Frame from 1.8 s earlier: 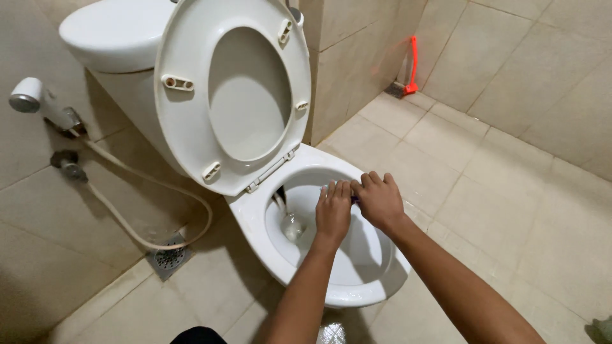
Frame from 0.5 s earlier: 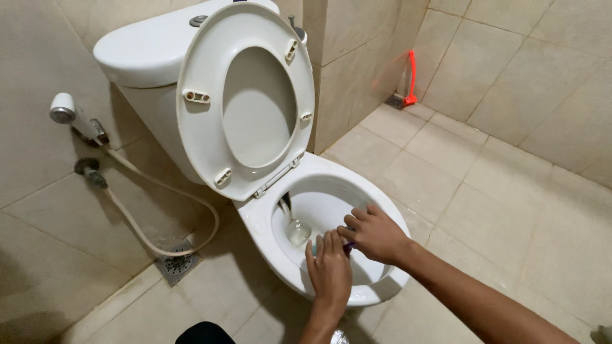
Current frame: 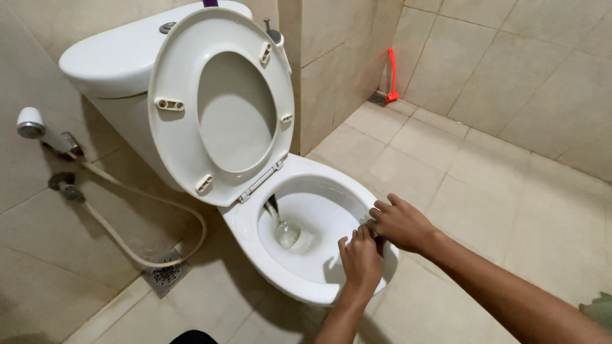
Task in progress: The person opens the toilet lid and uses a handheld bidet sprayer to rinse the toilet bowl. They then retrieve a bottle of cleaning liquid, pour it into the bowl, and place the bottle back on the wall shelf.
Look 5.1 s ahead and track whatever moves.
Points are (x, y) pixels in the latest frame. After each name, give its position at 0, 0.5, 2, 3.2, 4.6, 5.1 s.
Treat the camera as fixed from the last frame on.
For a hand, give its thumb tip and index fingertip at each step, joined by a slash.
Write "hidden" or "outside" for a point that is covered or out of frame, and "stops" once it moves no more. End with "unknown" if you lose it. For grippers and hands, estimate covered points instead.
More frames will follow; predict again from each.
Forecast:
light blue cleaner bottle: (375, 239) (370, 219) (394, 197) (388, 133) outside outside
left hand: (381, 237)/(372, 233) (362, 222)/(362, 203) (389, 199)/(368, 167) (403, 133)/(372, 113) outside outside
right hand: (383, 229)/(382, 227) (375, 221)/(373, 205) (386, 209)/(399, 185) (377, 141)/(388, 122) outside outside

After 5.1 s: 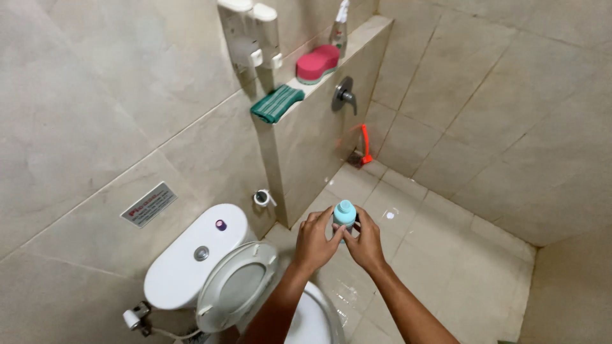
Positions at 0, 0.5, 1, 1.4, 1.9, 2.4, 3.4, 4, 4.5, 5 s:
light blue cleaner bottle: (344, 220) (280, 210) (256, 216) (260, 218) (293, 222) (350, 227) (452, 253) (463, 259) (483, 262) (496, 263)
purple bottle cap: (221, 226) (222, 228) (222, 231) (233, 210) (284, 201) (349, 210) (466, 227) (480, 234) (496, 238) (510, 239)
left hand: (342, 229)/(331, 205) (237, 232)/(233, 210) (223, 234)/(223, 223) (234, 214)/(230, 205) (282, 209)/(283, 196) (347, 219)/(350, 203) (479, 242)/(468, 222) (486, 253)/(485, 223) (486, 237)/(480, 208) (486, 234)/(479, 202)
right hand: (339, 226)/(349, 204) (272, 215)/(285, 197) (248, 222)/(258, 205) (253, 225)/(262, 207) (286, 227)/(297, 209) (340, 233)/(354, 210) (444, 249)/(462, 235) (463, 258)/(476, 241) (475, 258)/(495, 243) (487, 258)/(508, 245)

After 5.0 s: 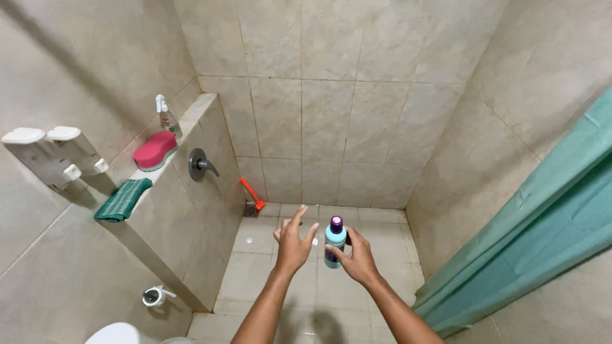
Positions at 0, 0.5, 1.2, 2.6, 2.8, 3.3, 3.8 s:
light blue cleaner bottle: (335, 247) (338, 240) (314, 243) (175, 177) (156, 170) (121, 163) (121, 165)
purple bottle cap: (337, 224) (335, 219) (307, 216) (164, 159) (146, 153) (110, 150) (108, 152)
left hand: (319, 228)/(306, 207) (349, 222)/(332, 214) (316, 222)/(307, 210) (186, 197)/(163, 181) (173, 190)/(148, 177) (147, 184)/(115, 171) (144, 185)/(112, 171)
right hand: (327, 246)/(337, 229) (338, 240)/(342, 221) (310, 244)/(310, 219) (167, 179)/(168, 160) (150, 171)/(151, 153) (119, 165)/(110, 147) (119, 168)/(112, 151)

